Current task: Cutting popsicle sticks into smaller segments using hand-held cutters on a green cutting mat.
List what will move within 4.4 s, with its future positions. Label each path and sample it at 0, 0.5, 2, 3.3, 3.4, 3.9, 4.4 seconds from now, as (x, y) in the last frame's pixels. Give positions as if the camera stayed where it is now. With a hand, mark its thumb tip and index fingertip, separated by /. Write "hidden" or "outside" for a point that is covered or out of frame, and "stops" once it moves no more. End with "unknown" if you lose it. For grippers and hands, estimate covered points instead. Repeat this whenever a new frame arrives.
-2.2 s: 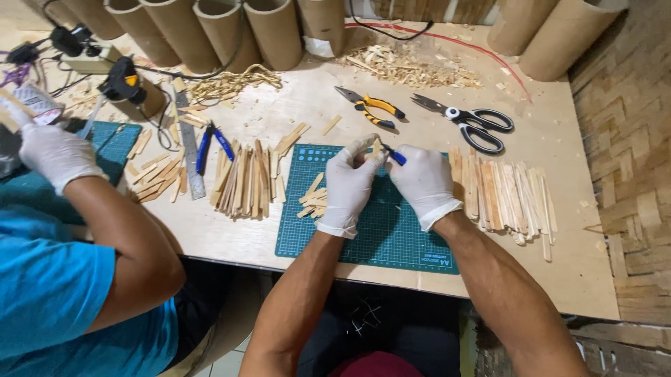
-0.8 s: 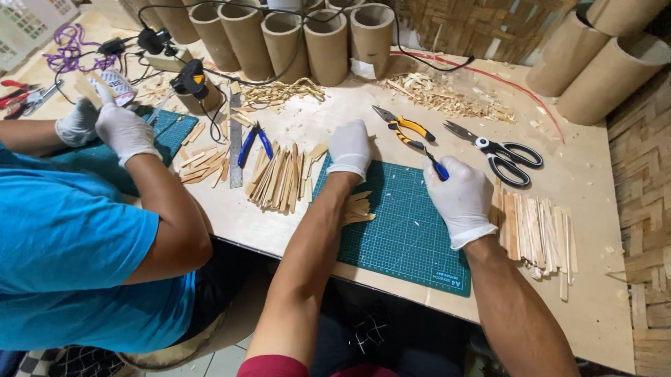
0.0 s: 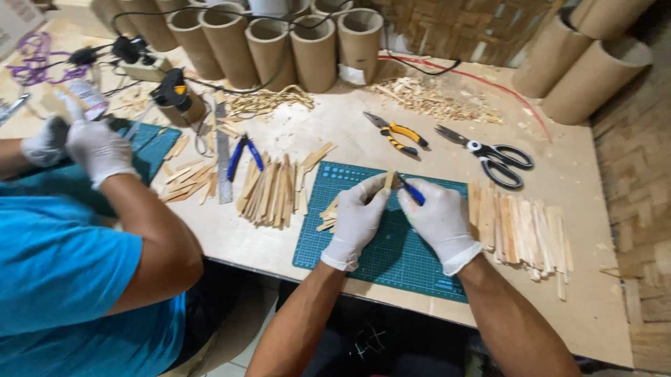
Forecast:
blue-handled flush cutters: (411, 190) (409, 191) (409, 190) (420, 183) (427, 183) (434, 178) (414, 189)
short popsicle stick piece: (390, 182) (390, 181) (392, 181) (388, 177) (395, 179) (404, 185) (394, 180)
left hand: (392, 188)/(393, 175) (392, 189)/(395, 174) (394, 189)/(396, 174) (390, 180)/(386, 174) (393, 182)/(392, 178) (406, 190)/(406, 187) (399, 186)/(395, 170)
right hand: (399, 188)/(407, 183) (400, 187)/(405, 182) (404, 192)/(409, 189) (412, 182)/(419, 187) (410, 177)/(416, 185) (403, 180)/(407, 181) (401, 182)/(406, 179)

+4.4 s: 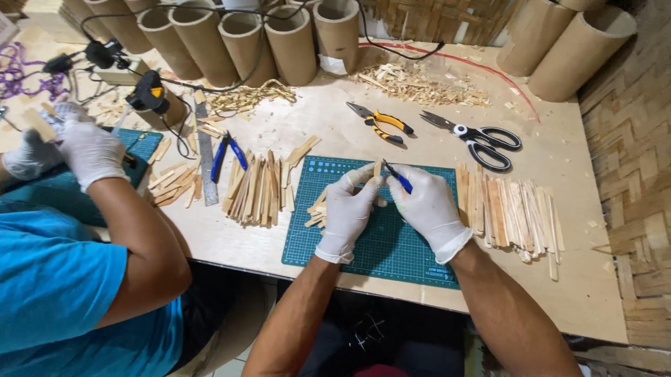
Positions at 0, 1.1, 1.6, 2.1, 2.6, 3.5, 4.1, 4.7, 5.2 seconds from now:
blue-handled flush cutters: (399, 178) (393, 180) (395, 177) (403, 170) (419, 161) (432, 155) (411, 172) stops
short popsicle stick piece: hidden hidden hidden hidden hidden (323, 107) (392, 159) stops
left hand: (384, 176)/(379, 161) (381, 178)/(379, 163) (382, 174)/(368, 151) (379, 177)/(370, 167) (299, 157)/(298, 157) (327, 117)/(324, 116) (391, 168)/(398, 163) stops
right hand: (386, 172)/(391, 169) (387, 181)/(396, 181) (387, 175)/(401, 187) (389, 169)/(407, 179) (407, 162)/(412, 160) (405, 157)/(410, 165) (395, 163)/(401, 172) (399, 165)/(402, 170) (399, 169)/(410, 183)

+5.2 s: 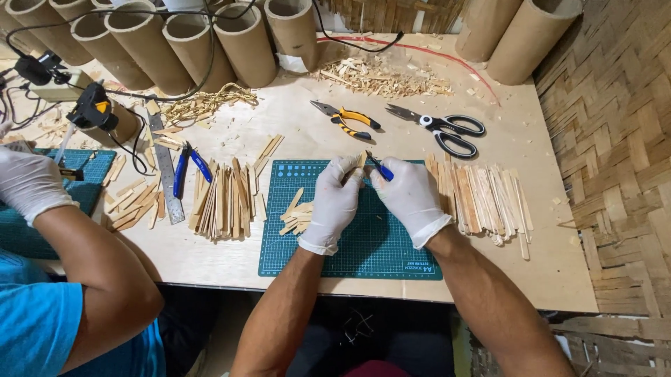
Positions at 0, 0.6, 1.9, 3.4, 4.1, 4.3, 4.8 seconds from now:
blue-handled flush cutters: (382, 169) (378, 162) (381, 170) (381, 166) (399, 157) stops
short popsicle stick piece: (362, 160) (360, 158) (359, 159) (360, 158) (343, 190) hidden hidden
left hand: (361, 168)/(366, 161) (362, 167)/(363, 152) (361, 162)/(362, 156) (364, 164)/(357, 150) (348, 196)/(338, 184) (287, 168)/(283, 169) (259, 147)/(266, 148)
right hand: (370, 166)/(382, 178) (372, 162)/(386, 171) (368, 164)/(374, 165) (372, 166)/(387, 172) (382, 158)/(393, 151) (383, 159)/(391, 152) (382, 160)/(391, 157)

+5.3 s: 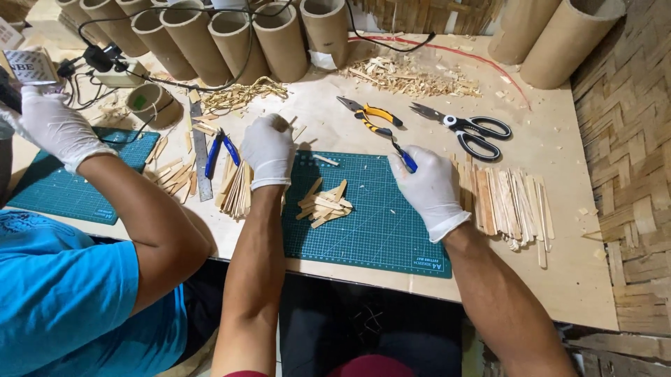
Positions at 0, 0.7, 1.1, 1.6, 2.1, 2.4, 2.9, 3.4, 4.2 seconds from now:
blue-handled flush cutters: (405, 158) (405, 155) (397, 164) (393, 167) (392, 168) (393, 168) (396, 163) stops
short popsicle stick piece: (291, 123) (369, 159) (364, 153) (371, 156) (371, 155) (372, 156) (376, 155) (375, 155) (370, 156)
left hand: (291, 128)/(290, 125) (376, 165)/(382, 151) (372, 159)/(374, 157) (374, 163)/(374, 162) (375, 163)/(375, 161) (376, 165)/(376, 161) (381, 163)/(375, 147) (386, 161)/(373, 158) (381, 163)/(377, 154)
right hand: (391, 156)/(399, 154) (385, 150)/(389, 171) (380, 151)/(384, 159) (380, 158)/(383, 158) (377, 155)/(382, 162) (379, 157)/(388, 166) (387, 164)/(397, 168) (389, 161)/(401, 168) (385, 157)/(395, 169)

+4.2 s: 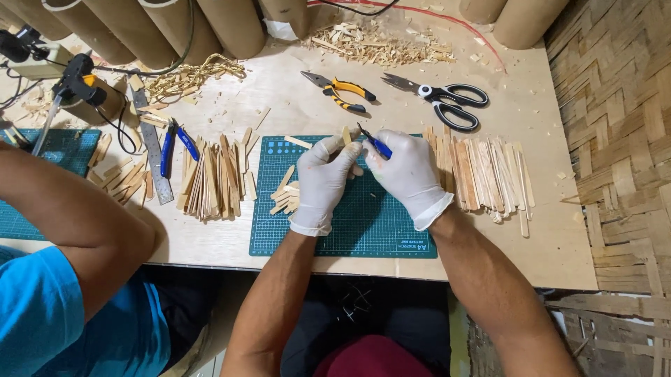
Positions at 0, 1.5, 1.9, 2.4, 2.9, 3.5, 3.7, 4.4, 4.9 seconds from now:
blue-handled flush cutters: (377, 145) (374, 148) (375, 145) (376, 141) (374, 148) (376, 146) (376, 146) (373, 140) (390, 130)
short popsicle stick piece: (347, 137) (353, 140) (355, 139) (355, 135) (348, 133) (353, 134) (353, 134) (351, 132) (331, 148)
left hand: (360, 145)/(355, 135) (365, 147)/(356, 137) (368, 147)/(357, 139) (364, 145)/(360, 142) (352, 143)/(353, 142) (357, 143)/(356, 142) (356, 143)/(354, 141) (357, 141)/(355, 138) (330, 159)/(326, 149)
right hand: (363, 138)/(375, 149) (364, 145)/(367, 149) (362, 148)/(374, 150) (365, 141)/(382, 151) (364, 152)/(371, 156) (362, 149)/(368, 146) (364, 148)/(370, 149) (366, 142)/(379, 152) (375, 135)/(389, 130)

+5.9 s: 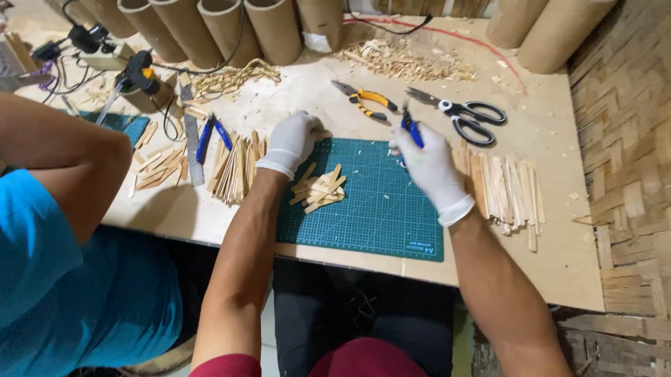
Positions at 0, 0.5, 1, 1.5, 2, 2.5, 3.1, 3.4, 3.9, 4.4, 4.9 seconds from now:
blue-handled flush cutters: (411, 129) (393, 147) (386, 151) (388, 152) stops
short popsicle stick piece: (320, 133) (363, 131) (365, 137) (366, 139) (368, 140) (367, 138) (369, 137) stops
left hand: (325, 133)/(324, 132) (366, 139)/(367, 129) (366, 144)/(365, 138) (370, 146)/(369, 140) (379, 148)/(369, 138) (371, 145)/(362, 133) (372, 145)/(371, 143) (371, 146)/(370, 144) (372, 149)/(371, 145) stops
right hand: (394, 130)/(392, 137) (376, 141)/(381, 134) (370, 148)/(374, 137) (372, 148)/(377, 150) (385, 149)/(395, 153) (386, 150)/(395, 149) (379, 141)/(383, 143) (379, 146)/(381, 140) (380, 145)/(385, 142) (380, 152)/(392, 154) (383, 149)/(399, 163)

